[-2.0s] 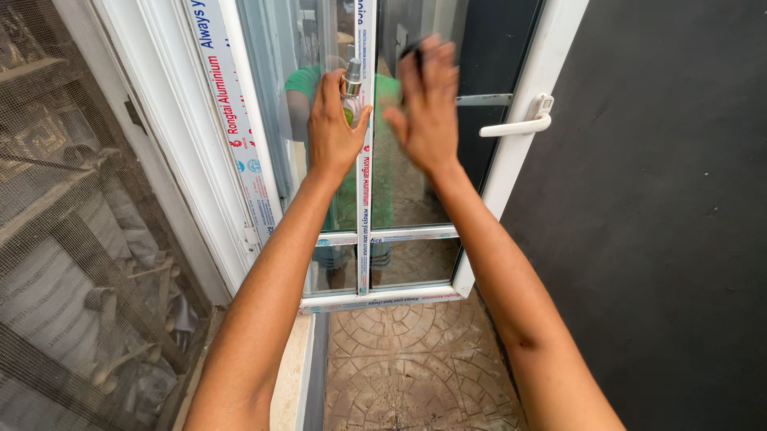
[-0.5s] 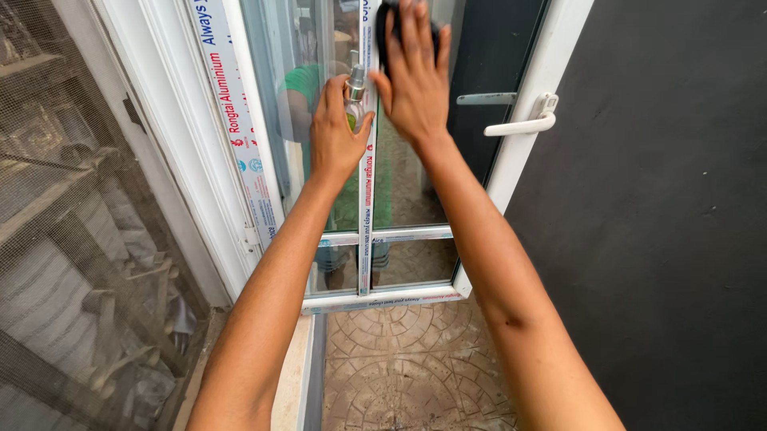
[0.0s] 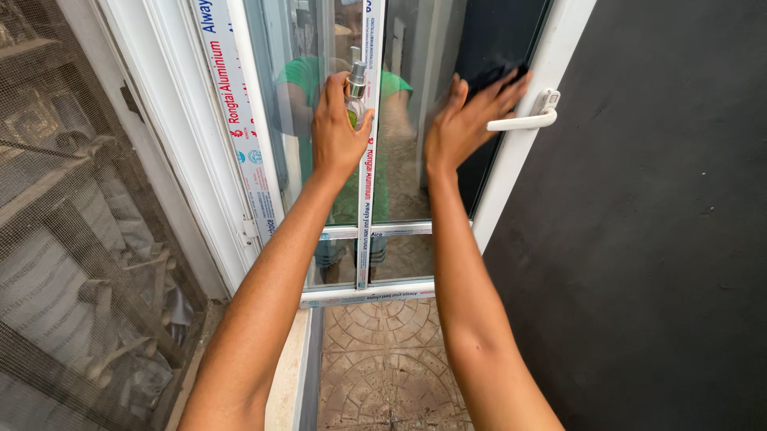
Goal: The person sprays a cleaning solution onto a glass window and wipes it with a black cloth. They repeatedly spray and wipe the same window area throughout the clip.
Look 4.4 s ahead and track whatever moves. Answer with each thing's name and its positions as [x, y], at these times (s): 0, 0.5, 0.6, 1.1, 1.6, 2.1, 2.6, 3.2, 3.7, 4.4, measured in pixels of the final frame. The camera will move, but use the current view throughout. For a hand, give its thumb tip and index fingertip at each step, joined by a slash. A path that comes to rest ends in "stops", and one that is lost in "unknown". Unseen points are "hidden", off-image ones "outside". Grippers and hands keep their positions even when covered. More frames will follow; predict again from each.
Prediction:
small clear spray bottle: [356, 98] [355, 103] [357, 102] [338, 155] [366, 165] [369, 168] [372, 166] [369, 173] stops
black cloth: [491, 84] [389, 187] [392, 146] [383, 162] [407, 224] [438, 209] [473, 182] [435, 124] [464, 208] [472, 137]
left hand: [371, 112]/[349, 77] [369, 115]/[348, 81] [369, 116]/[350, 80] [355, 158]/[335, 128] [378, 165]/[361, 141] [380, 171]/[360, 137] [381, 173]/[363, 138] [374, 177]/[363, 139] [382, 173]/[363, 140] [380, 182]/[361, 142]
right hand: [460, 80]/[516, 72] [382, 208]/[376, 181] [385, 168]/[382, 137] [354, 185]/[366, 151] [413, 239]/[398, 221] [431, 232]/[430, 209] [460, 200]/[476, 179] [438, 149]/[426, 123] [445, 220]/[460, 199] [449, 160]/[462, 133]

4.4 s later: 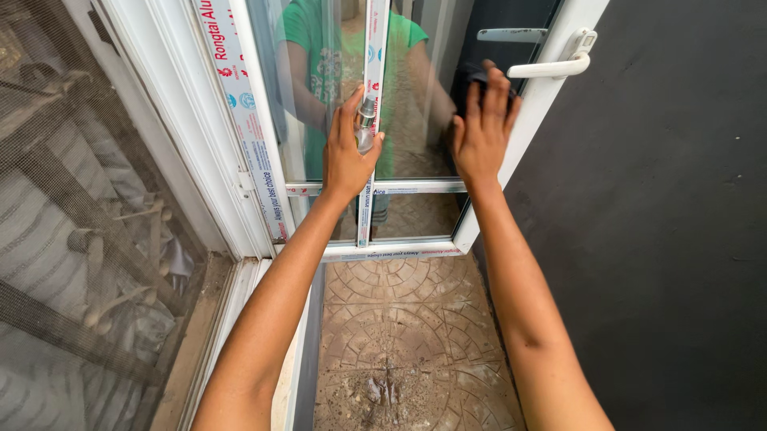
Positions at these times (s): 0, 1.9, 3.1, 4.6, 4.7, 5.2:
small clear spray bottle: [366, 127] [376, 137] [342, 59] [391, 127] [398, 114] [371, 140]
black cloth: [487, 89] hidden [458, 165] [456, 176] [455, 177] [460, 151]
left hand: [379, 136]/[359, 87] [377, 149]/[380, 103] [351, 66]/[331, 11] [393, 139]/[398, 82] [399, 129]/[405, 69] [387, 142]/[377, 79]

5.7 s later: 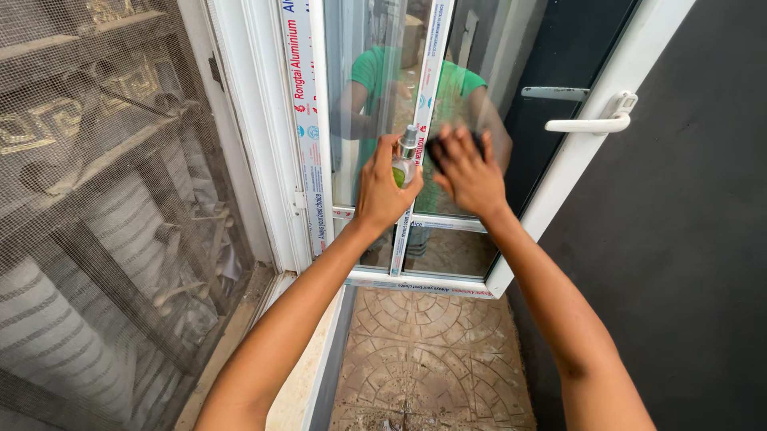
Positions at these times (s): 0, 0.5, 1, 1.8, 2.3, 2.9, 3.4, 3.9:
small clear spray bottle: [405, 159] [405, 144] [399, 132] [410, 104] [411, 112] [410, 112] stops
black cloth: [451, 150] [533, 141] [441, 119] [560, 90] [460, 65] [529, 98] hidden hidden
left hand: [419, 166]/[402, 132] [420, 153]/[405, 132] [415, 137]/[402, 119] [424, 118]/[405, 97] [421, 122]/[405, 102] [422, 122]/[405, 104] [422, 125]/[405, 108] [421, 125]/[401, 108]
right hand: [437, 175]/[440, 141] [518, 164]/[525, 138] [419, 154]/[430, 111] [529, 92]/[579, 73] [434, 104]/[454, 54] [500, 118]/[523, 85] outside unknown

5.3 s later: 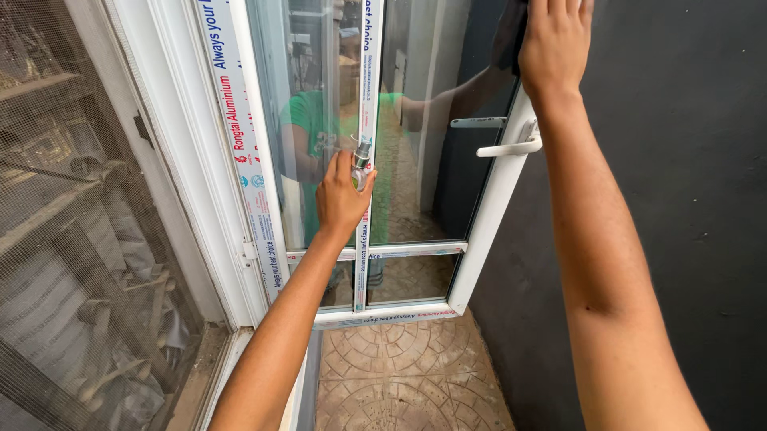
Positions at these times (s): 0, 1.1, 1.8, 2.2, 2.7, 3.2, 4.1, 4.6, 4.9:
small clear spray bottle: [360, 169] [362, 175] [363, 175] [361, 176] [364, 180] [361, 188] [368, 203] stops
black cloth: [523, 36] hidden [488, 58] [390, 117] [488, 117] [401, 166] [458, 208] [388, 228] [399, 241]
left hand: [375, 172]/[354, 160] [375, 177]/[356, 165] [374, 179]/[356, 168] [372, 182]/[354, 168] [375, 185]/[359, 171] [369, 196]/[357, 180] [376, 213]/[364, 194] stops
right hand: [539, 15]/outside [415, 60]/[396, 20] [499, 89]/[507, 42] [394, 152]/[383, 115] [453, 157]/[490, 117] [370, 199]/[393, 166] [416, 218]/[455, 199] [362, 256]/[373, 227] [408, 262]/[390, 243]

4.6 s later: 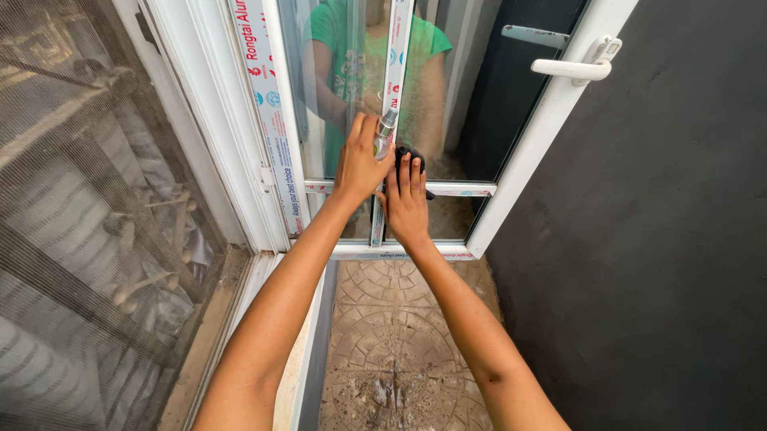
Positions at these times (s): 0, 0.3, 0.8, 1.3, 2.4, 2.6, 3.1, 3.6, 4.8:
small clear spray bottle: [385, 135] [385, 136] [412, 83] [451, 8] [422, 94] [424, 94] outside [445, 166] [368, 208]
black cloth: [409, 165] [419, 180] [487, 175] [492, 177] [491, 180] [491, 180] [492, 181] [491, 179] [415, 142]
left hand: [392, 145]/[381, 123] [396, 145]/[381, 126] [443, 116]/[444, 62] [446, 24]/outside [431, 99]/[423, 55] [433, 98]/[426, 41] outside [455, 159]/[462, 127] [373, 210]/[365, 188]
right hand: [377, 193]/[391, 162] [426, 205]/[409, 183] [495, 204]/[481, 183] [495, 205]/[485, 183] [490, 211]/[483, 185] [490, 212]/[484, 185] [492, 214]/[484, 186] [489, 211]/[483, 184] [418, 169]/[403, 139]

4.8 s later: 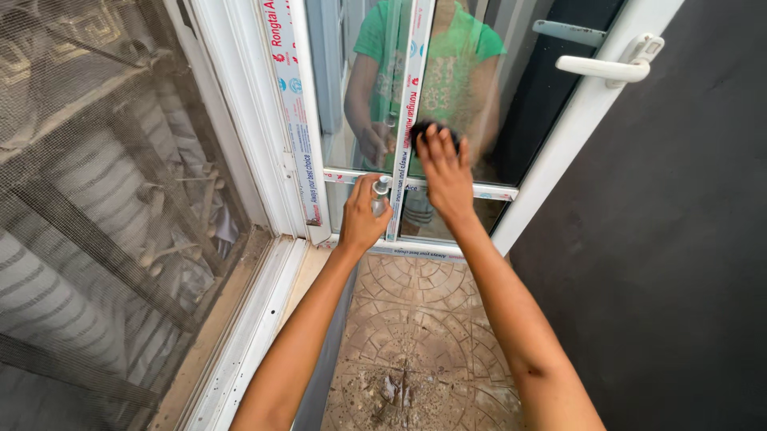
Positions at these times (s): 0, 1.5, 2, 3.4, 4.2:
small clear spray bottle: [380, 198] [390, 184] [393, 181] [391, 179] [387, 152]
black cloth: [434, 138] [440, 178] [449, 110] [540, 71] [535, 83]
left hand: [385, 200]/[379, 178] [392, 183]/[384, 177] [394, 183]/[385, 175] [393, 180]/[385, 173] [393, 153]/[382, 143]
right hand: [434, 165]/[421, 134] [449, 200]/[431, 176] [446, 143]/[441, 107] [524, 113]/[535, 68] [523, 117]/[532, 75]

